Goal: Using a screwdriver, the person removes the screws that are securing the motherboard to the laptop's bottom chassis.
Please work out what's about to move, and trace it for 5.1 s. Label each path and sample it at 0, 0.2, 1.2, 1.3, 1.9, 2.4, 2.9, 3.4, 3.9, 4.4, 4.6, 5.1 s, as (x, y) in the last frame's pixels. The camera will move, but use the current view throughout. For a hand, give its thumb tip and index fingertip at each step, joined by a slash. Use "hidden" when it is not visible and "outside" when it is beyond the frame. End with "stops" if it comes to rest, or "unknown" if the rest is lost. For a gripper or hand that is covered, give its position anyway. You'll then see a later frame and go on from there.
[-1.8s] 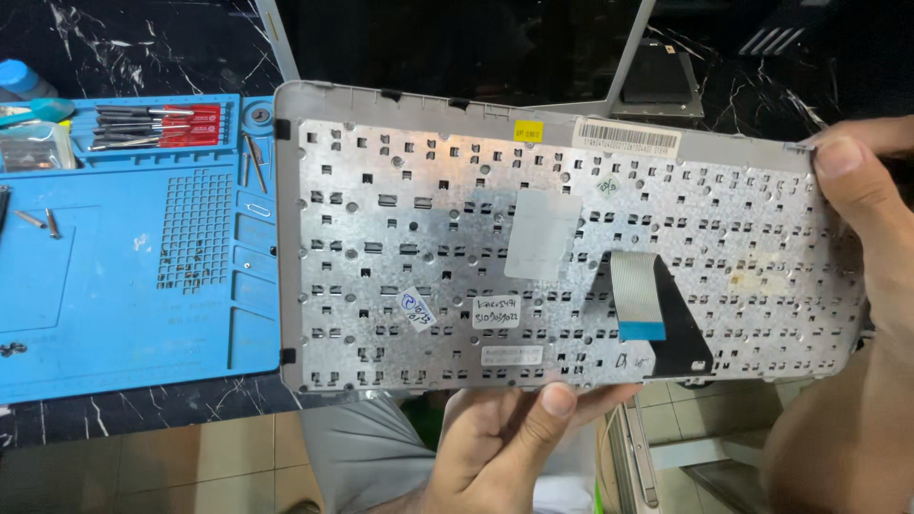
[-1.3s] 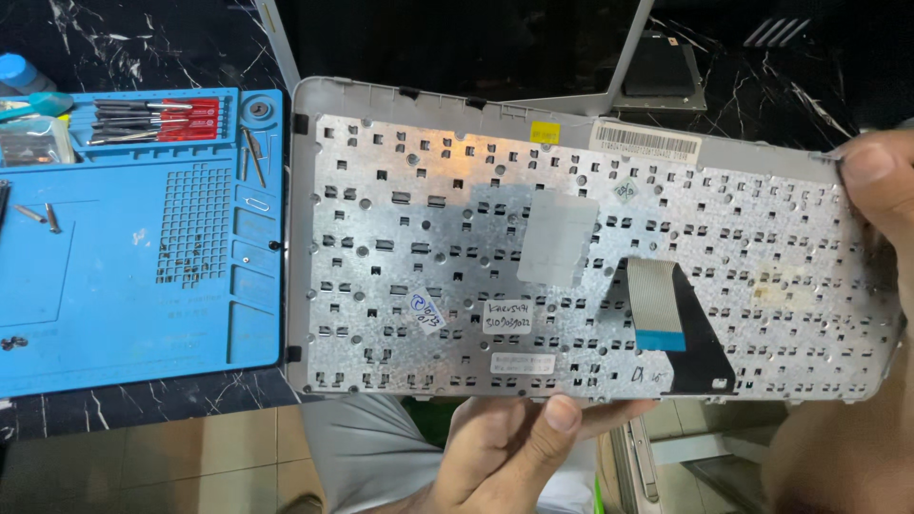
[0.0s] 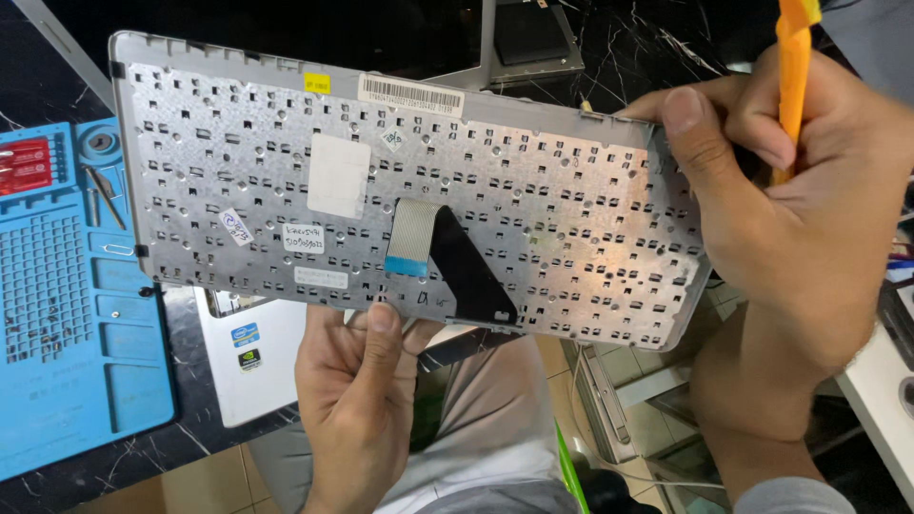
silver laptop keyboard: (407, 200) (406, 207) (431, 218) (430, 216) (569, 40) (693, 42) (598, 47) (589, 55) (609, 47) stops
orange plastic pry tool: (793, 83) (784, 89) (732, 84) (711, 111) outside outside outside (673, 15) (552, 131) (549, 129) (561, 140) (559, 142)
black and white precision screwdriver: hidden hidden hidden hidden (639, 147) (639, 147) (639, 147) (639, 147) (639, 147) (639, 147) (639, 147) (586, 110)
left hand: (385, 322)/(360, 252) (382, 327)/(357, 258) (444, 346)/(449, 334) (445, 342)/(450, 338) (603, 239)/(557, 153) (669, 252)/(645, 188) (639, 250)/(619, 199) (616, 233)/(607, 185) (337, 250)/(331, 217) (175, 287)/(192, 251) (183, 298)/(210, 254) (336, 283)/(372, 253)
right hand: (678, 97)/(763, 177) (676, 102)/(757, 184) (634, 185)/(750, 175) (628, 240)/(722, 191) (715, 177)/(841, 51) (792, 134)/(892, 66) (687, 104)/(723, 38) (664, 99)/(682, 38) (551, 146)/(596, 166) (542, 149)/(575, 160) (564, 170)/(585, 171) (599, 181)/(615, 111)

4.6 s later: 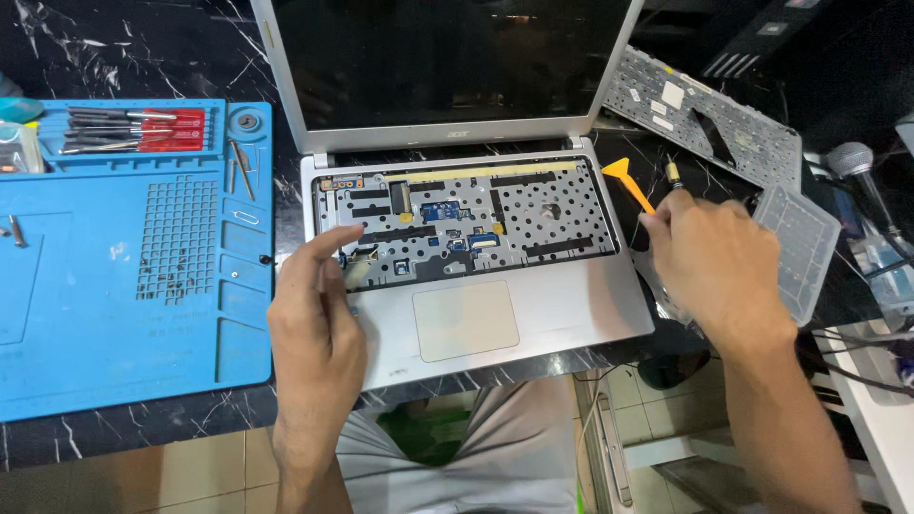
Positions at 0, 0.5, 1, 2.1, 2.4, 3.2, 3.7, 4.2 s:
black and white precision screwdriver: (674, 176) (683, 175) (587, 227) (536, 144) (550, 168) (547, 181) (549, 185) (545, 197)
left hand: (327, 274)/(356, 239) (462, 287)/(497, 266) (474, 288)/(467, 230) (264, 155)/(293, 142) (271, 184)/(238, 118) (275, 179)/(266, 119) (277, 179)/(270, 117) (276, 189)/(268, 115)
right hand: (658, 224)/(674, 228) (679, 239)/(706, 179) (593, 255)/(603, 230) (551, 171)/(579, 152) (564, 178)/(558, 164) (564, 185)/(563, 175) (566, 193)/(565, 179) (573, 187)/(561, 180)

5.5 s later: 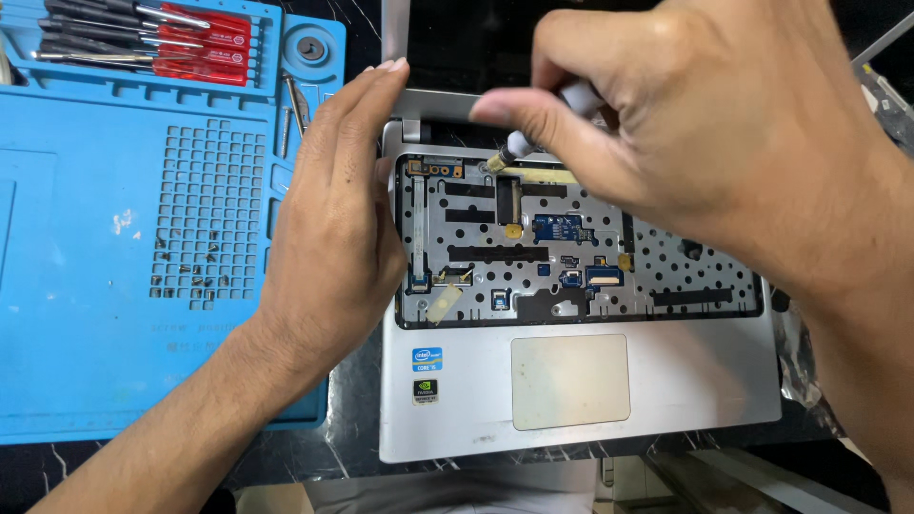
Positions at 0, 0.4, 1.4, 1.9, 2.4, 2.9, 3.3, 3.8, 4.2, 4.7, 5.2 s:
black and white precision screwdriver: (543, 126) (539, 96) (549, 107) (546, 91) (551, 93) (546, 93) (547, 92) (547, 87) (547, 106) (544, 93) (555, 96)
left hand: (373, 172)/(401, 78) (359, 179)/(403, 80) (353, 201)/(408, 86) (353, 205)/(410, 84) (345, 205)/(411, 88) (356, 200)/(413, 85) (349, 223)/(424, 96) (350, 207)/(424, 96) (348, 217)/(425, 97) (356, 215)/(429, 100) (377, 202)/(434, 103)
right hand: (501, 109)/(579, 93) (525, 62)/(544, 52) (566, 91)/(546, 73) (505, 71)/(536, 59) (547, 75)/(532, 63) (529, 129)/(532, 79) (506, 92)/(532, 73) (557, 91)/(543, 66) (560, 136)/(544, 75) (592, 106)/(548, 75) (545, 90)/(562, 70)

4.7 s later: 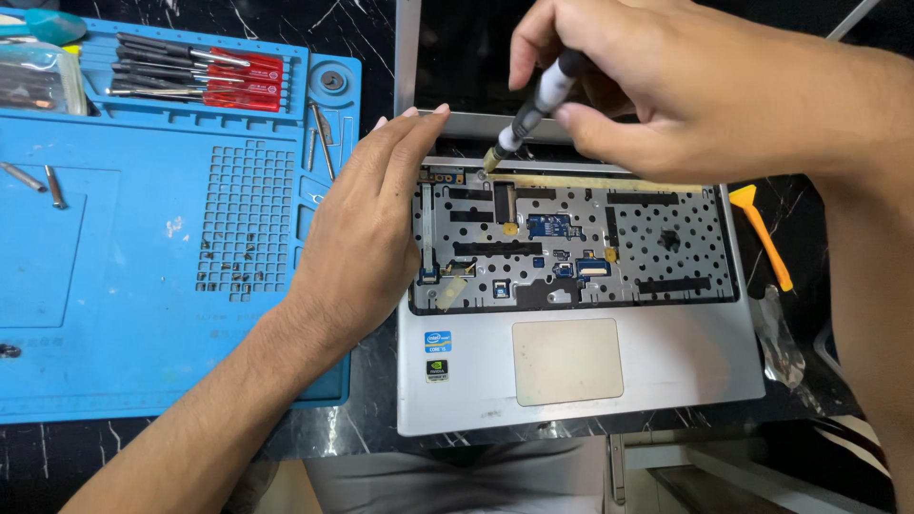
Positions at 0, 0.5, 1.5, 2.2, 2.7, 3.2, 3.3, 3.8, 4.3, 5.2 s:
black and white precision screwdriver: (531, 114) (540, 116) (550, 112) (552, 101) (549, 107) (559, 108) (584, 96) (677, 183) (652, 211) (635, 253)
left hand: (376, 221)/(439, 122) (394, 210)/(443, 125) (388, 222)/(449, 138) (383, 233)/(458, 146) (394, 231)/(464, 161) (408, 215)/(465, 163) (433, 209)/(466, 164) (531, 273)/(531, 249) (481, 289)/(496, 287) (506, 259)/(516, 260)
right hand: (571, 123)/(534, 100) (532, 111)/(545, 96) (533, 89)/(558, 70) (540, 114)/(547, 80) (559, 134)/(550, 95) (557, 111)/(567, 96) (596, 89)/(604, 85) (782, 145)/(773, 157) (745, 181)/(741, 191) (704, 286)/(741, 263)

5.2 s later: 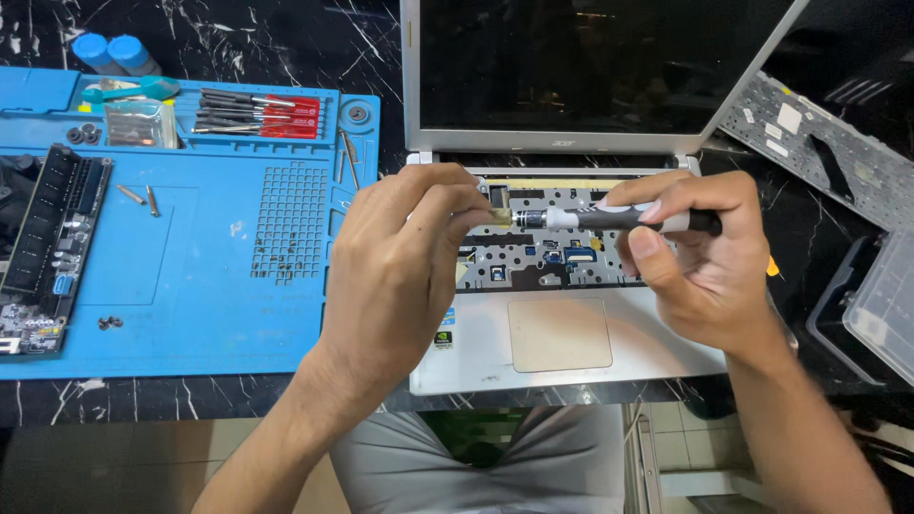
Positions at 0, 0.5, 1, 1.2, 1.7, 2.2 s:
black and white precision screwdriver: (586, 218) (575, 211) (601, 182) (615, 213) (619, 268) (596, 292)
left hand: (469, 211)/(480, 216) (420, 187)/(437, 170) (416, 205)/(414, 169) (420, 210)/(414, 171) (427, 220)/(416, 181) (426, 214)/(413, 181)
right hand: (641, 240)/(668, 218) (625, 222)/(647, 200) (651, 186)/(665, 177) (670, 213)/(678, 204) (659, 256)/(655, 316) (643, 291)/(610, 287)

